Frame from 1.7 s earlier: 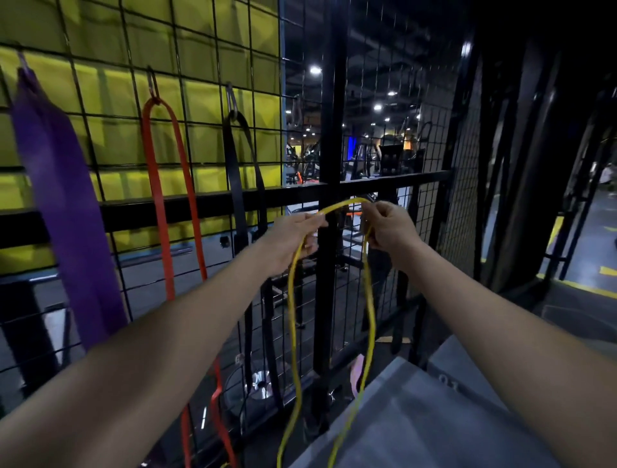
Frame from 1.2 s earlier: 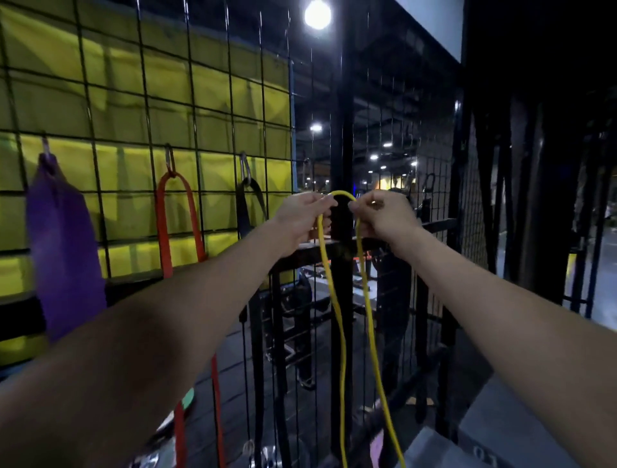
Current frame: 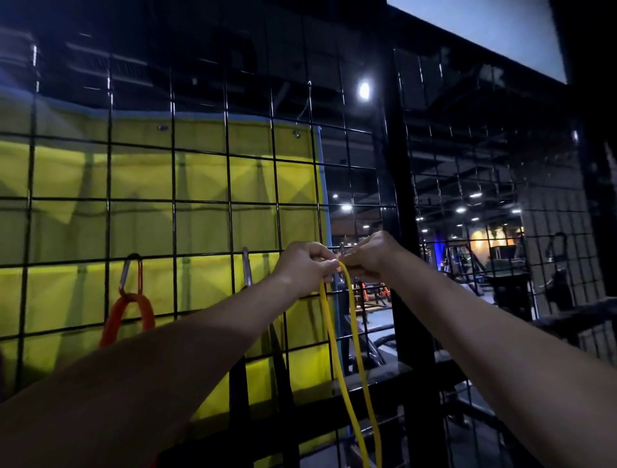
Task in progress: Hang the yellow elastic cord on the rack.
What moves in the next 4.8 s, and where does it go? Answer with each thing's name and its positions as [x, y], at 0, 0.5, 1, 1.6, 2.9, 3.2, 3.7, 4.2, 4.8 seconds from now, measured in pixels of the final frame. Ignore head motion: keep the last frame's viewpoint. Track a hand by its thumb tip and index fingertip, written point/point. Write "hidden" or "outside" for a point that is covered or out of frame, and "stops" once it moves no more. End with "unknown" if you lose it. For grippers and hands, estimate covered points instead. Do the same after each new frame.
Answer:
yellow elastic cord: [355, 391] [344, 385] [340, 384] [343, 386] [351, 418] [354, 421] [363, 445] outside outside
left hand: [338, 260]/[341, 263] [329, 259]/[330, 262] [332, 256]/[332, 257] [334, 258]/[333, 258] [338, 292]/[334, 281] [343, 298]/[336, 286] [338, 320]/[331, 300] outside/[349, 452] outside
right hand: [338, 262]/[343, 253] [327, 259]/[334, 260] [326, 258]/[329, 262] [335, 256]/[339, 262] [335, 273]/[339, 274] [346, 269]/[346, 273] [347, 294]/[350, 282] [386, 459]/[396, 462] outside

